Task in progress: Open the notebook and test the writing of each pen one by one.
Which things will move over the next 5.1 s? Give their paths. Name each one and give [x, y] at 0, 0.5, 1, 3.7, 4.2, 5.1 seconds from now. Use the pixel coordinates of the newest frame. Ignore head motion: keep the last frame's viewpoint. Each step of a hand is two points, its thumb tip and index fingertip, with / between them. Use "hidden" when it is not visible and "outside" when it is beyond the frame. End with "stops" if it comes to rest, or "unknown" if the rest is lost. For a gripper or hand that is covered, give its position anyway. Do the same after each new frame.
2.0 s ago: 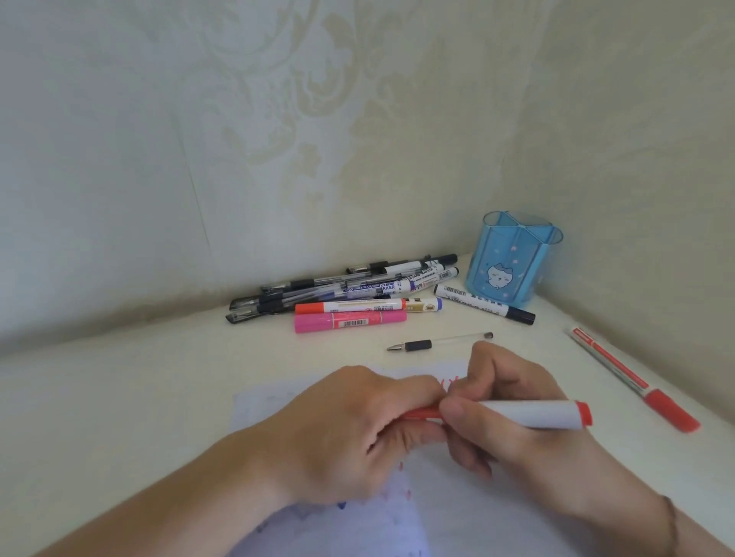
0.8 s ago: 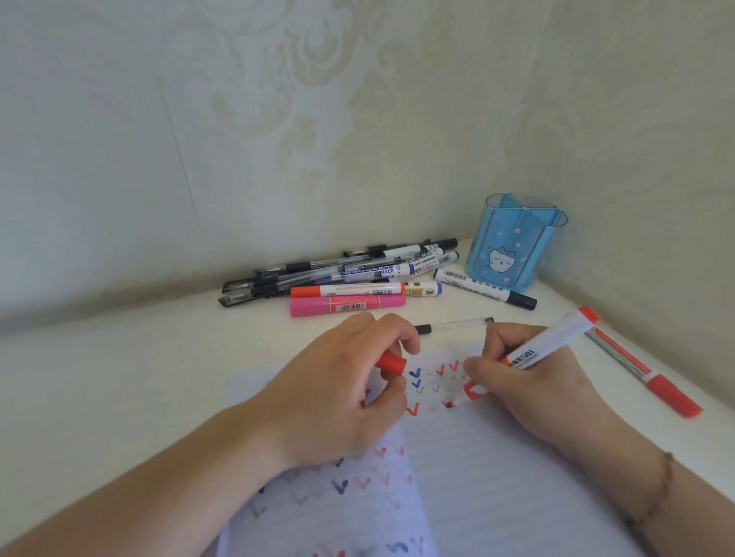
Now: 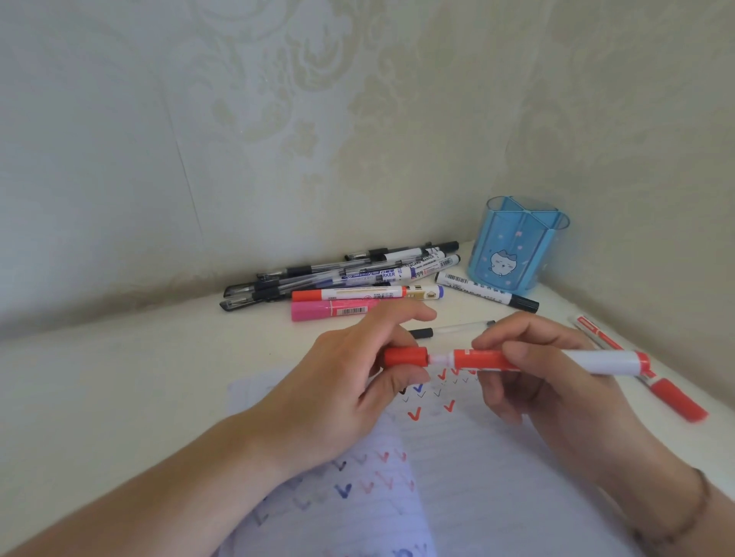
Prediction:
red and white marker: [534, 361] [509, 380] [517, 343] [611, 352] stops
pink double-ended marker: [347, 309] [347, 309] [347, 309] hidden hidden [547, 359]
left hand: [430, 367]/[437, 312] [434, 375]/[449, 322] [458, 390]/[455, 308] unknown
right hand: [512, 366]/[481, 358] [479, 367]/[465, 377] [488, 368]/[457, 337] unknown

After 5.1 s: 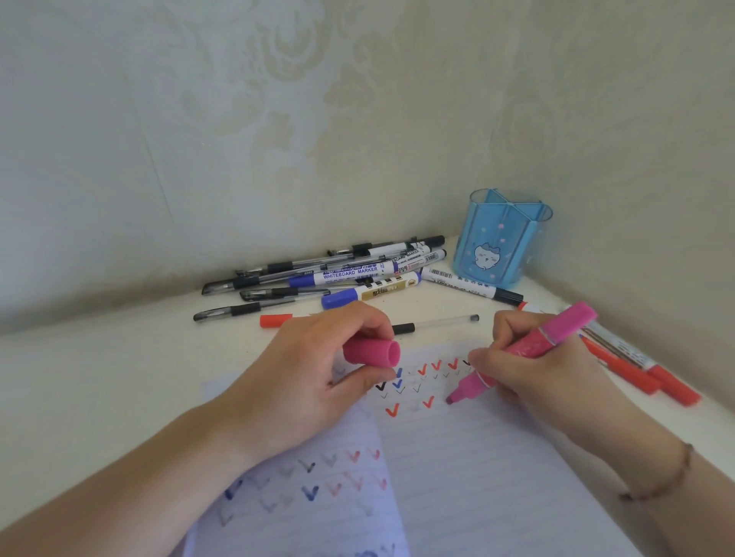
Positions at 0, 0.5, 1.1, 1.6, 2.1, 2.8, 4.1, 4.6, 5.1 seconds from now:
pink double-ended marker: [523, 351] [522, 335] [473, 365] [481, 395] [442, 350] [396, 433] [414, 371] hidden hidden
left hand: [398, 371]/[396, 338] [407, 375]/[394, 332] [416, 364]/[412, 353] [430, 396]/[413, 385] [409, 360]/[408, 352] [297, 275]/[403, 306] [360, 318]/[370, 303] outside unknown
right hand: [467, 355]/[515, 370] [516, 325]/[484, 328] [487, 362]/[464, 359] [466, 378]/[486, 395] [513, 357]/[469, 350] [392, 459]/[380, 429] [435, 371]/[454, 353] unknown

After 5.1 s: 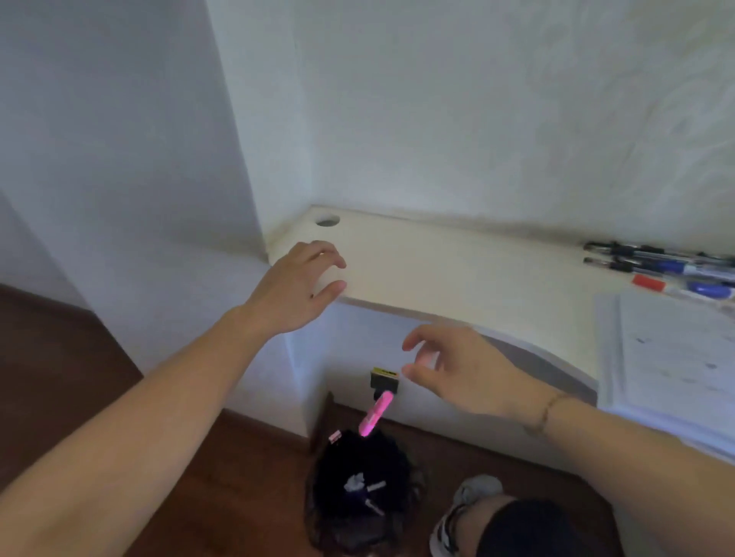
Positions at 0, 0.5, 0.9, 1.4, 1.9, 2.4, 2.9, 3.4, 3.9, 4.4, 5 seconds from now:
slim white marker with red cap: [678, 291] [678, 291] [697, 305] outside outside outside outside outside outside outside outside
left hand: [342, 281]/[341, 267] [502, 213]/[497, 210] [734, 294]/outside outside outside outside outside outside outside outside outside
right hand: [400, 363]/[400, 349] outside outside outside outside outside outside outside outside outside outside

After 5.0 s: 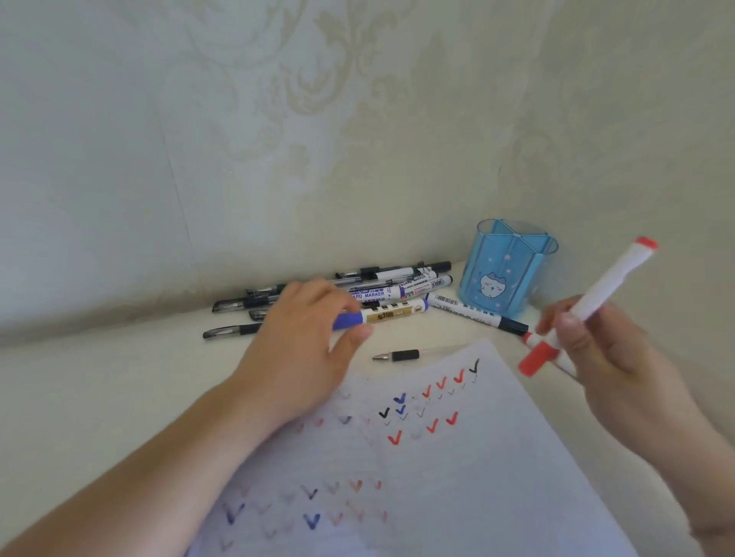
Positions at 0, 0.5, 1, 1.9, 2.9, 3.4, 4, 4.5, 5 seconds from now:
slim white marker with red cap: [588, 306] [545, 381] [531, 377] [493, 367] stops
blue marker with gold label: [380, 314] [378, 315] [374, 303] [478, 404] [543, 374] [526, 382] [525, 369] [499, 376] [513, 374]
left hand: [370, 324]/[361, 319] [346, 334]/[341, 316] [351, 293]/[348, 291] [455, 414]/[458, 404] [396, 364]/[436, 340] [421, 386]/[445, 332] [425, 377]/[426, 349] [436, 382]/[444, 363] [462, 389]/[462, 347]
right hand: [556, 312]/[545, 337] [542, 395]/[574, 394] [477, 399]/[432, 354] [450, 400]/[470, 397] [479, 372]/[521, 398] [469, 388]/[507, 406] [524, 371]/[475, 359] [506, 365]/[474, 364] [461, 390]/[458, 356]

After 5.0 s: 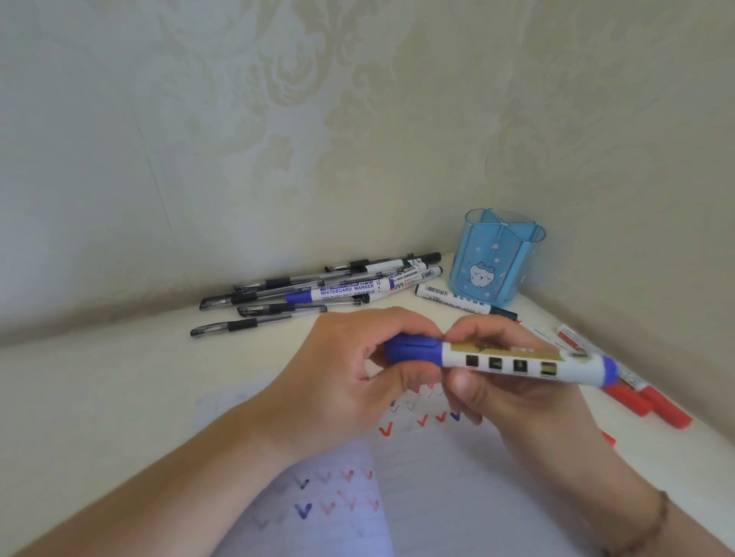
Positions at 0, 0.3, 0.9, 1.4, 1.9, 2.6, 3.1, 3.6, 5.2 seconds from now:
blue marker with gold label: [500, 361] [560, 305] [554, 336] [546, 378] stops
blue whiteboard marker with blue lettering: [340, 291] [340, 291] [330, 309] [331, 312] [483, 388] [475, 458] [488, 420] [561, 375] [514, 374]
left hand: [450, 377]/[450, 336] [352, 320]/[338, 292] [322, 308]/[321, 285] [313, 310]/[323, 297] [433, 384]/[428, 376] [450, 456]/[462, 455] [447, 424]/[429, 418] [418, 400]/[420, 358] [424, 378]/[427, 352]
right hand: [447, 378]/[445, 345] [552, 325]/[561, 330] [508, 449]/[444, 470] [452, 486]/[436, 462] [469, 390]/[468, 379] [442, 466]/[446, 452] unknown

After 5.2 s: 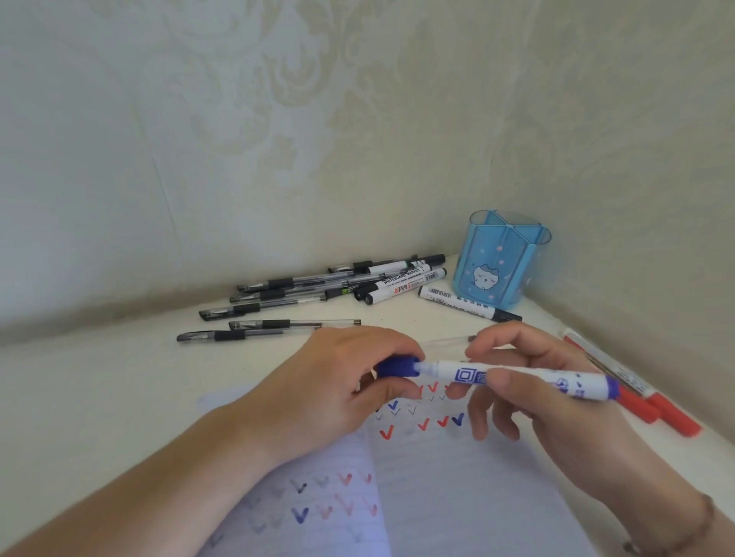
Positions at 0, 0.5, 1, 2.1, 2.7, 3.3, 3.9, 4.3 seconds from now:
blue whiteboard marker with blue lettering: [513, 379] [506, 397] [544, 350] hidden hidden [548, 372] stops
white marker with black cap: [470, 306] [470, 306] [470, 306] [458, 302] [440, 315] [500, 385] [460, 404] [466, 398]
left hand: [425, 380]/[428, 354] [434, 388]/[456, 318] [459, 408]/[447, 304] [422, 479]/[427, 409] [413, 340]/[402, 298] [411, 388]/[414, 365] [362, 375]/[399, 365] [355, 396]/[377, 390]
right hand: [500, 382]/[470, 359] [474, 397]/[468, 406] [502, 351]/[491, 338] [479, 307]/[463, 299] [442, 317]/[456, 304] [458, 358]/[437, 375] [389, 416]/[423, 435] [398, 406]/[434, 419]

